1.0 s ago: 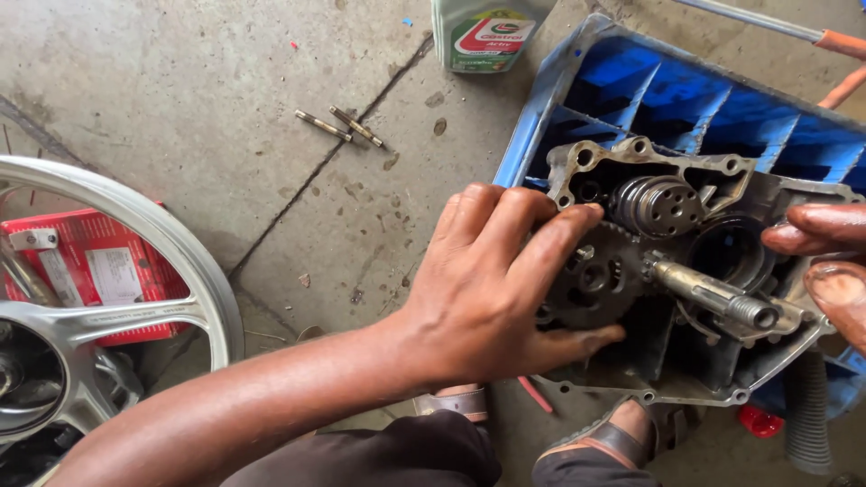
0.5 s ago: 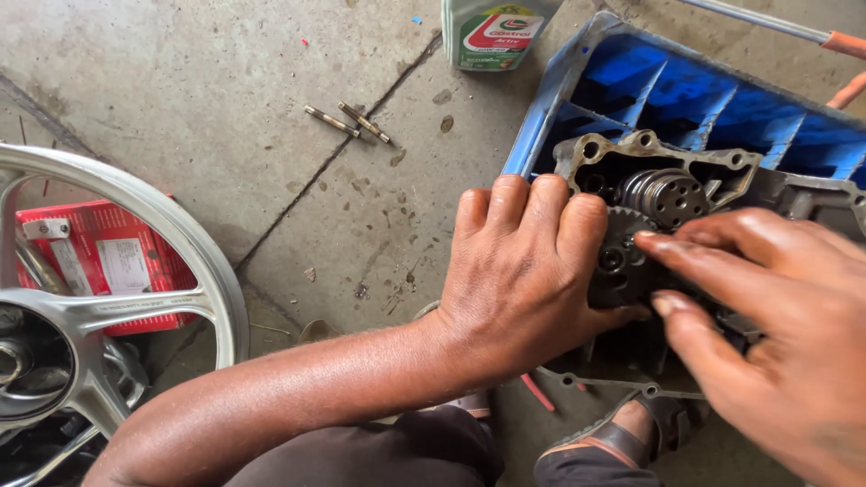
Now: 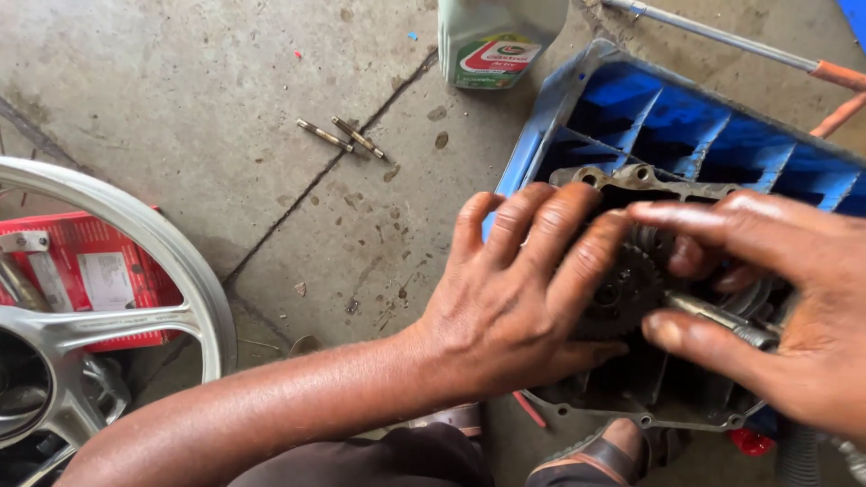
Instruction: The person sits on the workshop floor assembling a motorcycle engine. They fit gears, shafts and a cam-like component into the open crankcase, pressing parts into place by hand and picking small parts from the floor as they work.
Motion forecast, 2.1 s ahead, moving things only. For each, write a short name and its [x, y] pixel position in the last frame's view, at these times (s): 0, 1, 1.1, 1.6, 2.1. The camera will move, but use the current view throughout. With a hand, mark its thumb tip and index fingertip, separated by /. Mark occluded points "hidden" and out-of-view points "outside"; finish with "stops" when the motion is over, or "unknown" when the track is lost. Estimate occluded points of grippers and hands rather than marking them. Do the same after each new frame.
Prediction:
large dark toothed gear: [612, 291] [636, 295] [644, 297] [622, 317] [619, 317]
left hand: [606, 348]/[594, 224] [634, 326]/[635, 214] [635, 344]/[628, 223] [623, 360]/[607, 252] [596, 338]/[611, 253]
right hand: [660, 319]/[644, 211] [662, 290]/[651, 201] [664, 282]/[651, 194] [673, 286]/[655, 188] [664, 260]/[643, 202]

